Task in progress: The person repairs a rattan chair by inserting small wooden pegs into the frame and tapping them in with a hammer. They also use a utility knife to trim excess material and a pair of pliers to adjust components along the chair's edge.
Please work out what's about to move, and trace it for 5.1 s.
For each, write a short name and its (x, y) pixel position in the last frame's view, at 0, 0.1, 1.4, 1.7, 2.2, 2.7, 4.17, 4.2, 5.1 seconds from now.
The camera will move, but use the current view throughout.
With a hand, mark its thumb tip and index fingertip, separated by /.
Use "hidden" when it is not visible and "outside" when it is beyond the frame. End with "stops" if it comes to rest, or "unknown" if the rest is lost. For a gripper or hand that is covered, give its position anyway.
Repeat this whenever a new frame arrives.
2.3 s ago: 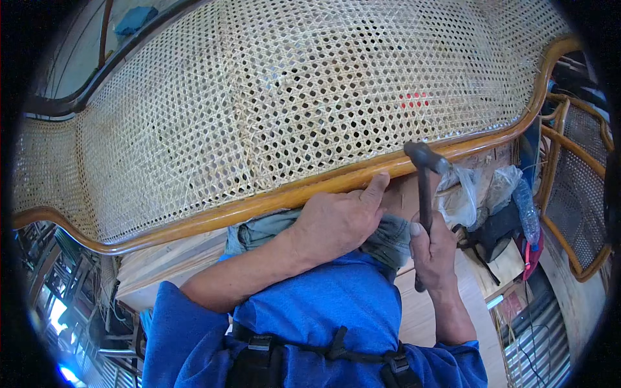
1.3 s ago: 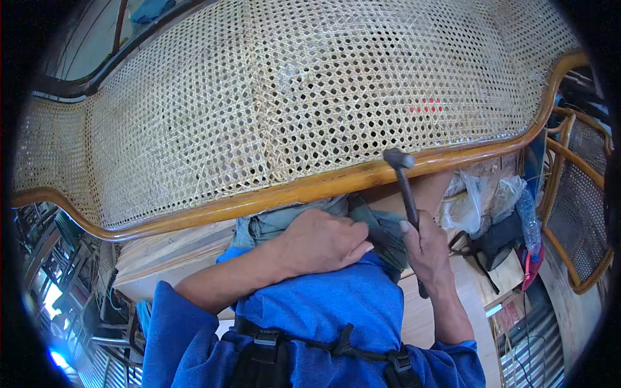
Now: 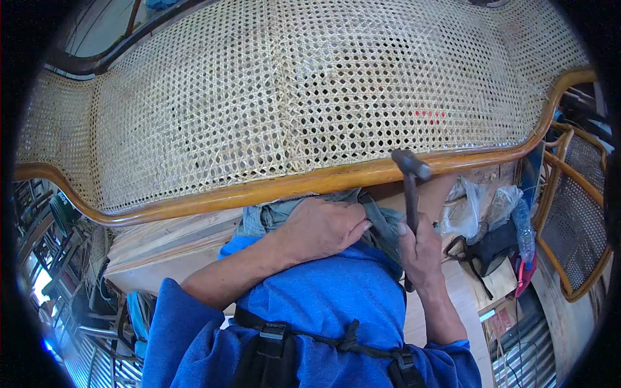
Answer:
hammer with dark wrapped handle: (411, 211) (404, 213) (402, 214) (397, 215) (381, 219) (392, 217) (337, 221) (338, 220) (331, 220)
left hand: (366, 228)/(353, 223) (364, 229)/(353, 224) (351, 240)/(342, 235) (249, 218)/(245, 220) (213, 230)/(210, 235) (210, 219)/(210, 226) stops
right hand: (397, 225)/(406, 221) (397, 222)/(404, 219) (389, 227)/(394, 217) (387, 228)/(393, 221) (377, 223)/(387, 224) (380, 223)/(390, 227) (340, 224)/(355, 217) stops

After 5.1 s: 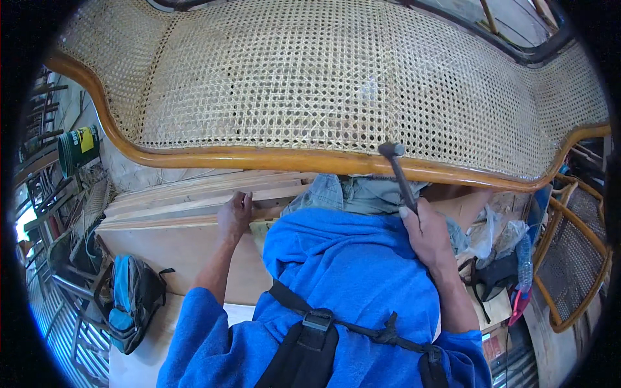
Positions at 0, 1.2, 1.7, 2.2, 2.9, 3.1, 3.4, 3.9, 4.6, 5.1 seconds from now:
hammer with dark wrapped handle: (409, 203) (423, 233) (430, 241) (459, 252) (473, 265) stops
bunch of small wooden pegs: hidden hidden hidden (415, 229) (458, 216) (457, 215) (450, 225) (465, 222) (455, 215) hidden
left hand: (249, 195)/(243, 201) (253, 141)/(260, 154) (244, 128)/(262, 148) (403, 165)/(446, 203) (447, 158)/(490, 195) (443, 156)/(491, 196) (451, 164)/(489, 205) (458, 171)/(483, 210) (466, 188)/(474, 204) (470, 208)/(468, 220)
right hand: (402, 211)/(412, 212) (410, 245)/(416, 229) (412, 244)/(419, 228) (455, 229)/(460, 220) (480, 233)/(485, 226) (478, 234)/(482, 226) (463, 232)/(467, 219) (477, 223)/(479, 215) (473, 227)/(471, 221) (479, 226)/(480, 219)

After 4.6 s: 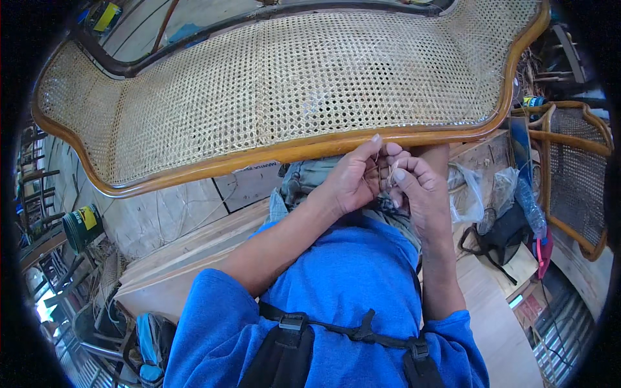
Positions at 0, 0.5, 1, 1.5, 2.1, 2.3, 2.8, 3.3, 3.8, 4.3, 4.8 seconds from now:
small wooden peg: (392, 172) (397, 169) (406, 169) (400, 187) (404, 143) hidden hidden hidden hidden hidden hidden
left hand: (375, 137)/(395, 149) (386, 153)/(392, 167) (401, 177)/(401, 172) (394, 189)/(394, 188) (410, 128)/(402, 117) (415, 126)/(413, 118) (420, 124)/(416, 121) (422, 122)/(416, 118) (425, 133)/(423, 133) (430, 131)/(430, 131) (429, 128)/(429, 128)
right hand: (397, 170)/(393, 165) (405, 166)/(403, 159) (411, 169)/(408, 166) (407, 177)/(403, 181) (405, 145)/(406, 141) (403, 136)/(405, 131) (399, 130)/(400, 121) (397, 129)/(399, 119) (398, 129)/(401, 118) (401, 131)/(399, 123) (403, 133)/(397, 129)

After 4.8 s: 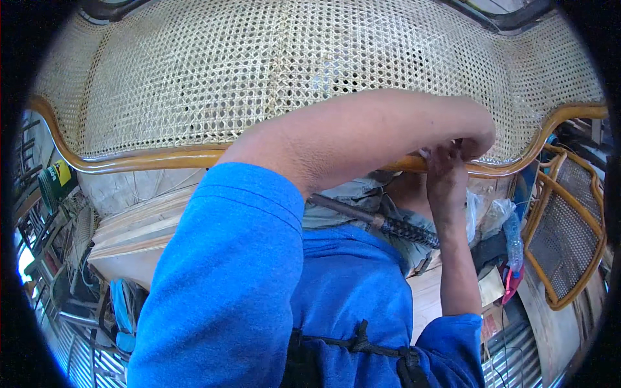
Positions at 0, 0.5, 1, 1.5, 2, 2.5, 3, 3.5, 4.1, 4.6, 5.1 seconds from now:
hammer with dark wrapped handle: (366, 217) (366, 217) (366, 217) (367, 221) (454, 220) (456, 207) (452, 204) (430, 207) (422, 212) (365, 230) (365, 230)
bunch of small wooden pegs: hidden hidden hidden hidden hidden hidden hidden hidden hidden (442, 153) (422, 172)
left hand: (457, 151)/(454, 150) (457, 153)/(458, 152) (448, 142)/(445, 136) (447, 149)/(443, 140) (444, 148)/(443, 140) (446, 154)/(447, 144) (447, 153)/(447, 144) (448, 152)/(447, 145) (455, 154)/(446, 141) (427, 78)/(471, 147) (428, 97)/(470, 165)
right hand: (431, 152)/(426, 146) (431, 159)/(425, 146) (427, 152)/(423, 144) (373, 235)/(377, 215) (452, 231)/(445, 236) (443, 223)/(452, 214) (443, 217)/(444, 214) (426, 213)/(430, 212) (416, 215)/(422, 218) (465, 196)/(469, 187) (442, 174)/(444, 162)

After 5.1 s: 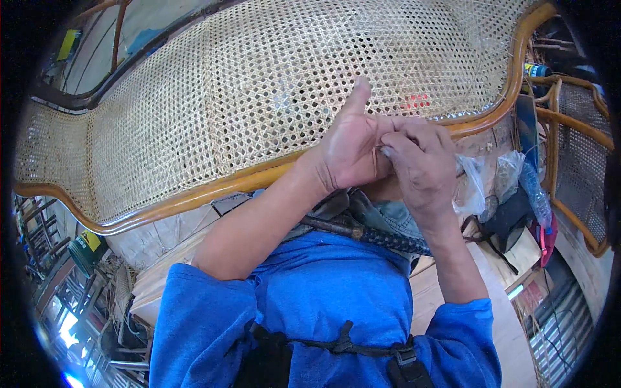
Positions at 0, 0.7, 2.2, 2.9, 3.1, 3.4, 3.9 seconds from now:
small wooden peg: hidden (430, 135) (418, 173) (405, 142) hidden hidden hidden
left hand: (354, 79)/(431, 129) (423, 140)/(418, 159) (410, 173)/(410, 184) (429, 123)/(410, 112) (428, 132)/(421, 116) (417, 118)/(419, 113) (419, 105)/(422, 103)
right hand: (397, 152)/(390, 138) (442, 133)/(438, 127) (435, 171)/(420, 169) (410, 143)/(408, 137) (397, 138)/(396, 129) (390, 128)/(391, 122) (395, 127)/(391, 122)

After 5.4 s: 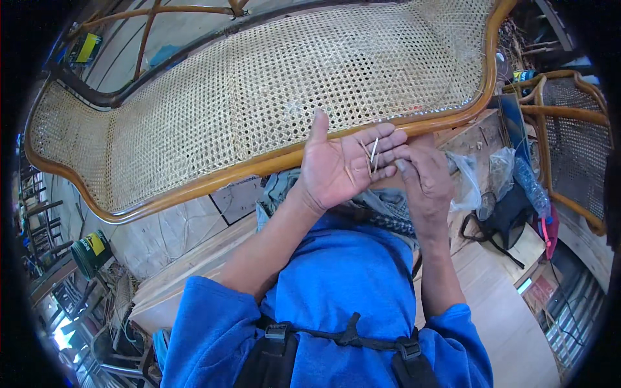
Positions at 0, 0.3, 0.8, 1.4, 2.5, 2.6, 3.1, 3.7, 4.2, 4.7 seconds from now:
bunch of small wooden pegs: (371, 157) (371, 159) (371, 176) (372, 180) hidden hidden hidden hidden hidden hidden
small wooden peg: hidden hidden hidden (391, 148) (418, 127) (418, 132) (421, 157) (413, 165) (414, 136) hidden
left hand: (316, 109)/(393, 126) (315, 110)/(399, 131) (335, 113)/(407, 142) (382, 145)/(394, 162) (410, 130)/(409, 136) (410, 135)/(411, 140) (412, 161)/(412, 162) (400, 169)/(400, 167) (403, 110)/(389, 111) (398, 109)/(396, 104)
right hand: (404, 163)/(403, 153) (397, 158)/(395, 146) (380, 161)/(385, 154) (397, 143)/(392, 138) (429, 124)/(427, 120) (429, 131)/(427, 127) (432, 156)/(426, 150) (423, 159)/(414, 159) (419, 134)/(416, 131) (385, 129)/(384, 123)

